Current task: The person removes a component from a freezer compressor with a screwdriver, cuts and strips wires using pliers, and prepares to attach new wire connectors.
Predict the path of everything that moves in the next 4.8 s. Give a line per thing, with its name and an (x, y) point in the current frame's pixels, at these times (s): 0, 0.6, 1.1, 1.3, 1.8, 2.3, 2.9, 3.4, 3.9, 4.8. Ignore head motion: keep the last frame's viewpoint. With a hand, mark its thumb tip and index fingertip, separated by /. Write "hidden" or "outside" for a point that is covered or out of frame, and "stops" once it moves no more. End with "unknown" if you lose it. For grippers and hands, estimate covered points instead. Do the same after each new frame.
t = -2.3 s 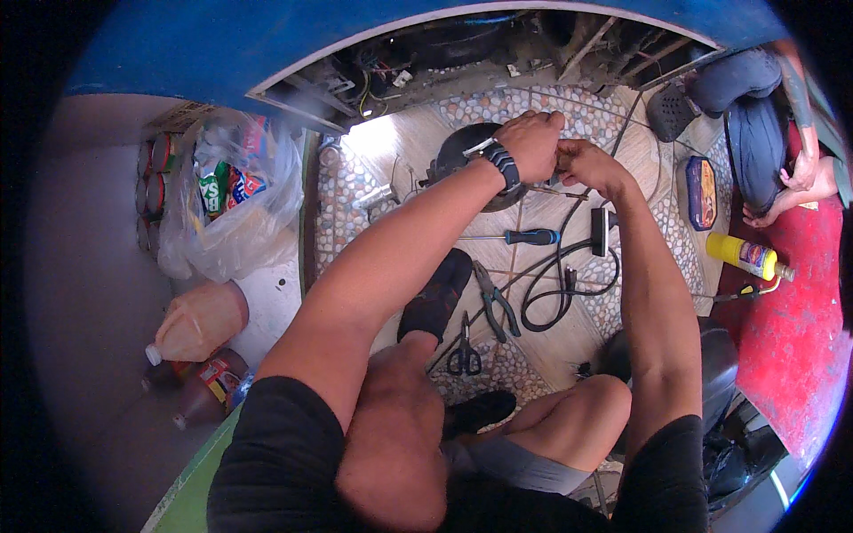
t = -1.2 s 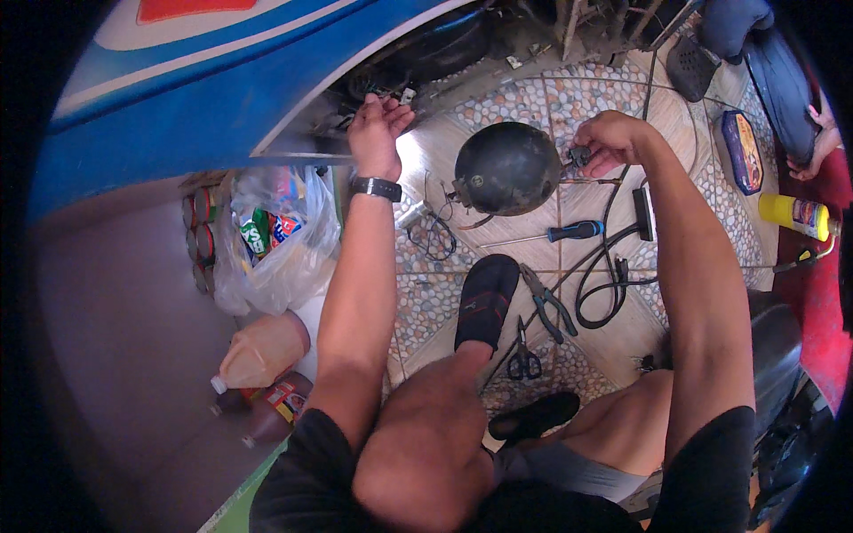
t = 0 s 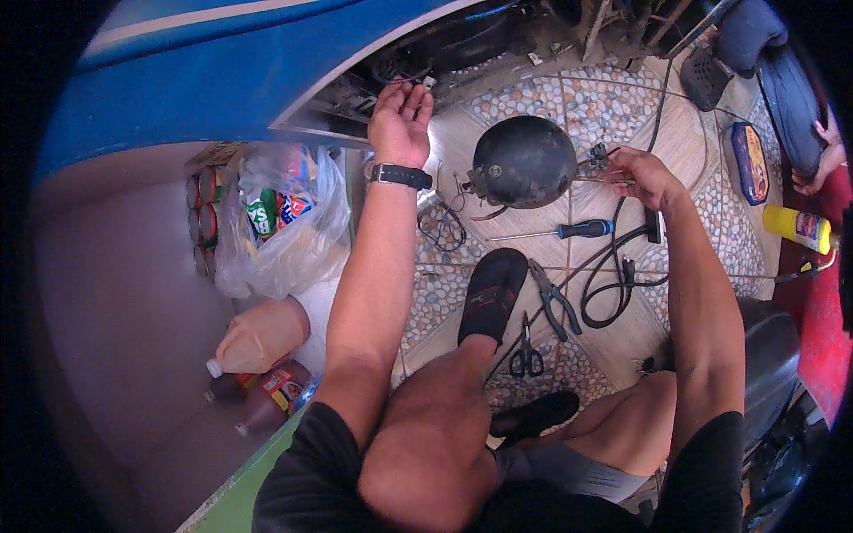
left hand: (397, 91)/(397, 82) (403, 92)/(409, 90) (581, 128)/(582, 115) (571, 119)/(576, 102) (582, 142)/(580, 128) (592, 135)/(590, 124) (595, 154)/(589, 131) (591, 156)/(587, 117) (593, 159)/(589, 120) (598, 149)/(590, 131)
right hand: (610, 155)/(605, 156) (608, 161)/(605, 157) (598, 172)/(596, 149) (591, 172)/(604, 149) (592, 171)/(599, 152) (606, 163)/(579, 133) (596, 141)/(593, 141) (603, 144)/(592, 130) (607, 153)/(596, 139) (621, 144)/(611, 134)

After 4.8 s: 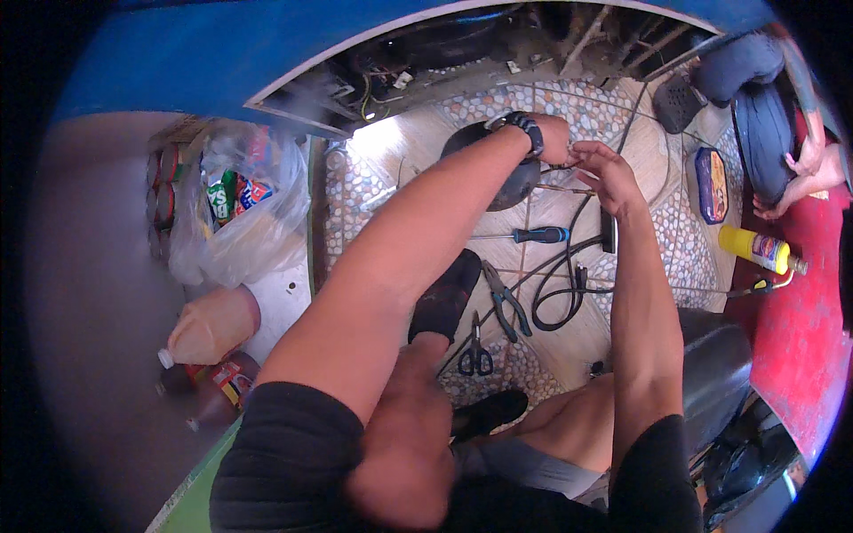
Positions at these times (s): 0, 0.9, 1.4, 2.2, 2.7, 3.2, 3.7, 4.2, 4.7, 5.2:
small tube cutter: (570, 152) (444, 273) (408, 286) hidden hidden hidden hidden (407, 292) (407, 292) hidden
green-handled pliers: (501, 296) (503, 291) (560, 278) (582, 209) (580, 205) (580, 200) (522, 304) (509, 308) (513, 317) (513, 317)
short copper tube stub: hidden (577, 163) (577, 163) (577, 163) (576, 161) (573, 160) (515, 274) (504, 266) (492, 257) (492, 257)
left hand: (562, 159)/(555, 141) (446, 273)/(448, 264) (408, 290)/(403, 277) (531, 149)/(537, 141) (527, 155)/(533, 144) (526, 158)/(532, 145) (517, 151)/(524, 136) (515, 150)/(524, 133) (516, 161)/(529, 135) (524, 165)/(533, 144)
right hand: (585, 156)/(576, 146) (509, 319)/(516, 304) (552, 320)/(554, 296) (573, 247)/(590, 225) (570, 244)/(588, 225) (576, 246)/(595, 220) (515, 344)/(529, 322) (512, 341)/(518, 320) (538, 163)/(540, 152) (551, 168)/(553, 166)

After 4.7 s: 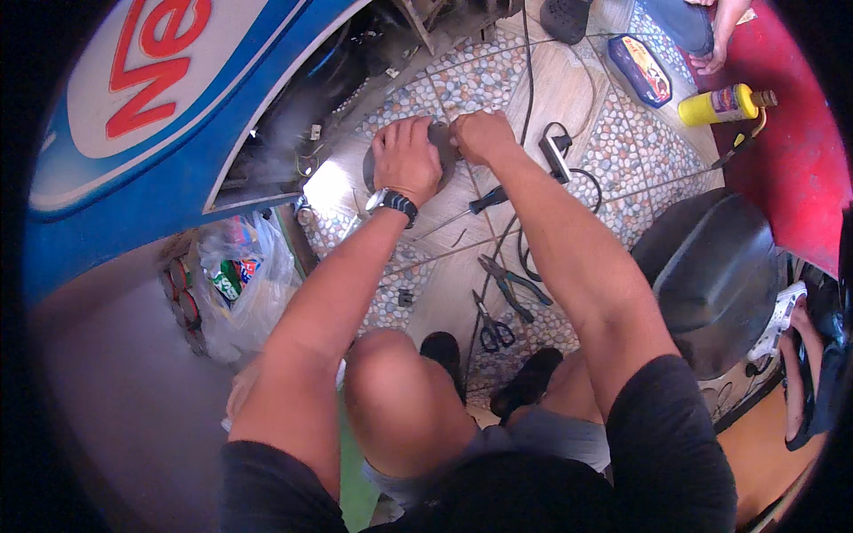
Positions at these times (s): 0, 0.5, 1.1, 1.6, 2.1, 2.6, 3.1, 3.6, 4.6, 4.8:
black tool case lid: (710, 277) (710, 277) (710, 277) (711, 289) (771, 291) (775, 307) (778, 313) stops
curved copper tube: hidden hidden hidden hidden hidden hidden hidden hidden (621, 248) (609, 276)
left hand: (430, 147)/(428, 120) (439, 146)/(438, 125) (422, 143)/(426, 124) (428, 145)/(436, 128) (608, 263)/(620, 260) (660, 308)/(660, 302) (652, 310)/(648, 297) (659, 277)/(659, 269) (633, 269)/(632, 273) (611, 284)/(617, 286)
right hand: (457, 138)/(456, 127) (473, 136)/(477, 132) (642, 362)/(657, 347) (637, 346)/(645, 356) (735, 362)/(761, 351) (736, 359)/(765, 356) (737, 362)/(764, 364) (739, 355)/(768, 357) (733, 358)/(758, 330) (645, 317)/(650, 264)

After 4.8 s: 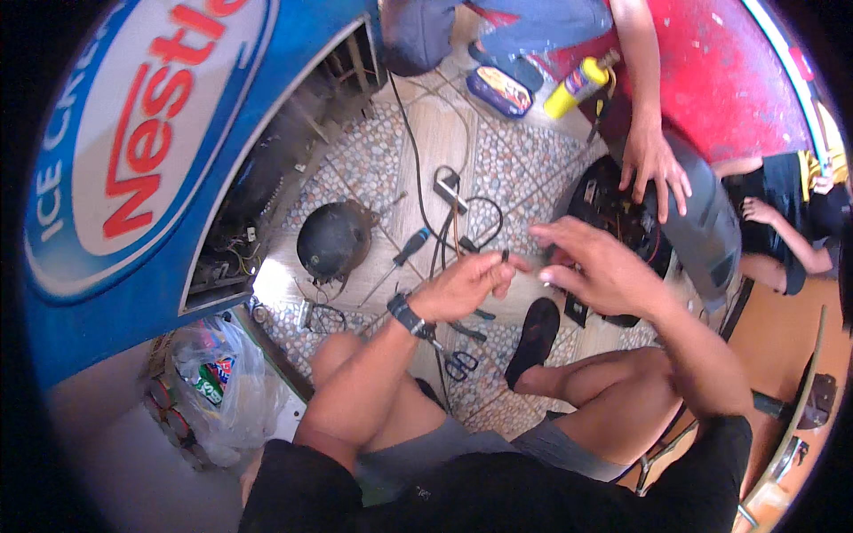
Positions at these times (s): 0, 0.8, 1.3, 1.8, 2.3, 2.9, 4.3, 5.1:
curved copper tube: (513, 264) (429, 255) (426, 259) (460, 268) (486, 282) (522, 307) (517, 251) (509, 257)
left hand: (514, 267)/(526, 270) (372, 195)/(404, 181) (382, 180)/(407, 183) (455, 228)/(457, 260) (479, 282)/(467, 283) (514, 313)/(493, 318) (509, 255)/(505, 260) (514, 257)/(512, 251)
right hand: (551, 277)/(536, 237) (494, 260)/(500, 244) (497, 271)/(490, 263) (496, 215)/(494, 191) (506, 291)/(516, 306) (535, 307)/(547, 305) (525, 252)/(541, 253) (525, 255)/(531, 258)

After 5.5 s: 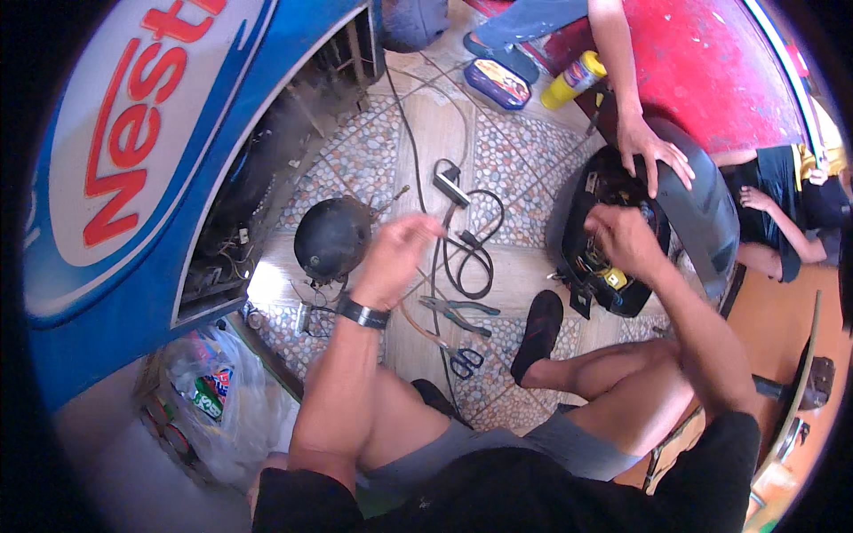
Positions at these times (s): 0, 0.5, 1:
curved copper tube: (405, 310) (457, 295) (459, 304)
left hand: (435, 225)/(446, 236) (465, 236)/(476, 249) (449, 220)/(470, 231)
right hand: (583, 223)/(583, 223) (526, 237)/(515, 225) (524, 268)/(524, 262)

